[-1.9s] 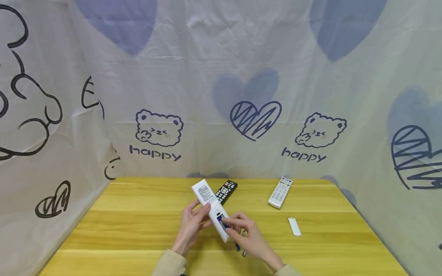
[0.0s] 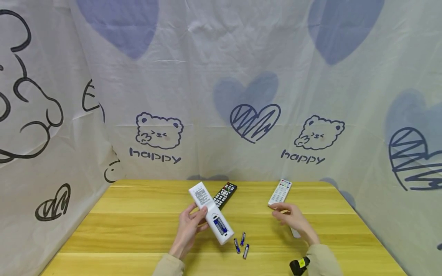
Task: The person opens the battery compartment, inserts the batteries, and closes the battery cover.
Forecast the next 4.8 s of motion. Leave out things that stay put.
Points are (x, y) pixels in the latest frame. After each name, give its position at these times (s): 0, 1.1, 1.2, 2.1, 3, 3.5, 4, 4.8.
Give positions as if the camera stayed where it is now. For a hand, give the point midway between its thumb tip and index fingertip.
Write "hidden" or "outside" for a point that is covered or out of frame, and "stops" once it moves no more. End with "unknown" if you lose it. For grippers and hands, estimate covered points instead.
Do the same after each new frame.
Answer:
white battery cover: (296, 233) (294, 228) (294, 228) (282, 220) (247, 218) (232, 221) (226, 226) (227, 229)
right hand: (267, 206) (286, 220) (286, 220) (276, 209) (245, 207) (232, 209) (225, 213) (223, 216)

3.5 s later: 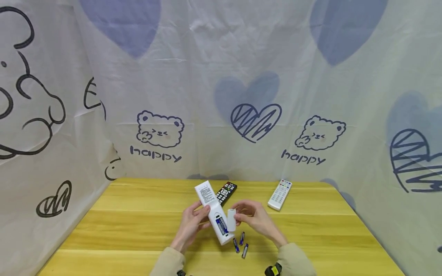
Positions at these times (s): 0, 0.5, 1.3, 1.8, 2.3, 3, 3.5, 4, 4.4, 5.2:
long white remote control: (215, 212) (216, 212) (218, 213) (219, 214) (219, 214) (220, 215) (220, 215) (219, 216) (218, 213) (206, 209)
white battery cover: (231, 220) (225, 225) (226, 228) (227, 230) (227, 231) (227, 232) (227, 232) (226, 229) (224, 226) (210, 225)
right hand: (232, 209) (225, 213) (222, 215) (221, 217) (222, 217) (222, 218) (221, 218) (227, 212) (234, 210) (244, 210)

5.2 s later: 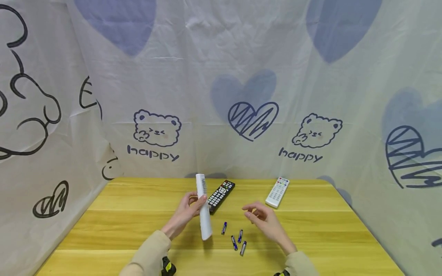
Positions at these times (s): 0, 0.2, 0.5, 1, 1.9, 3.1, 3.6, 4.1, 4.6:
long white remote control: (204, 208) (199, 207) (192, 204) (184, 194) (171, 194) (171, 194) (165, 207) stops
left hand: (204, 193) (201, 194) (195, 191) (185, 188) (172, 195) (176, 195) (210, 196) (214, 202) (210, 203)
right hand: (241, 208) (243, 208) (245, 210) (249, 211) (252, 217) stops

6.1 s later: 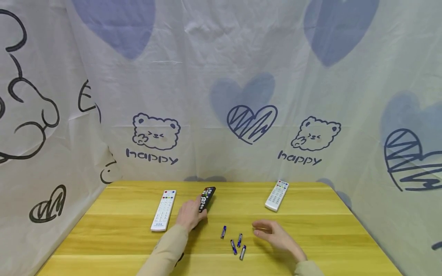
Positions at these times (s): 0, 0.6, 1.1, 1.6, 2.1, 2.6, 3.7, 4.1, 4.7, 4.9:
black remote control: (205, 202) (199, 204) (200, 207) (203, 207) (205, 210) (207, 212) (209, 210) stops
black battery cover: hidden (202, 220) (205, 220) (208, 220) (212, 223) (214, 226) (215, 225) (216, 227) stops
right hand: (250, 223) (249, 224) (247, 224) (248, 223) (248, 224) (243, 219) (215, 215) (211, 216) stops

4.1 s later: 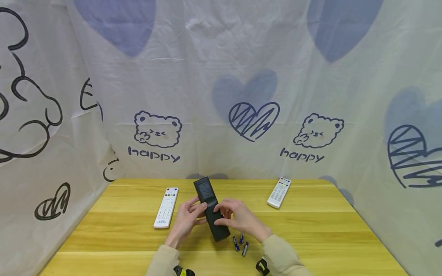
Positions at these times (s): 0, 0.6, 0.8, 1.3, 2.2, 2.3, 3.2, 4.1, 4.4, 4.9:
black battery cover: (218, 225) (220, 226) (220, 226) (221, 220) (229, 215) (232, 213) (254, 215) (277, 220) stops
right hand: (213, 213) (214, 215) (214, 215) (216, 215) (224, 209) (226, 208) (249, 205) (270, 211) (273, 213) (273, 216)

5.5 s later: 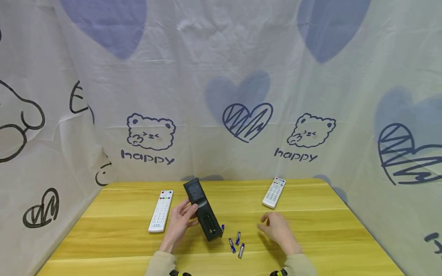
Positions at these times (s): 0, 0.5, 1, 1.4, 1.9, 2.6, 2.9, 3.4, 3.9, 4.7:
black remote control: (203, 209) (202, 209) (203, 210) (202, 210) (204, 210) (203, 210) (205, 210) (210, 209) stops
blue and silver battery: (241, 251) (241, 251) (241, 251) (242, 249) (242, 248) (243, 239) (242, 228) (233, 214) (221, 216) hidden
left hand: (196, 197) (196, 197) (196, 198) (196, 198) (197, 198) (197, 198) (198, 198) (202, 196) (206, 194) (205, 193)
right hand: (256, 220) (240, 244) (239, 246) (238, 246) (239, 245) (243, 239) (239, 225) (228, 209) (217, 212) (214, 215)

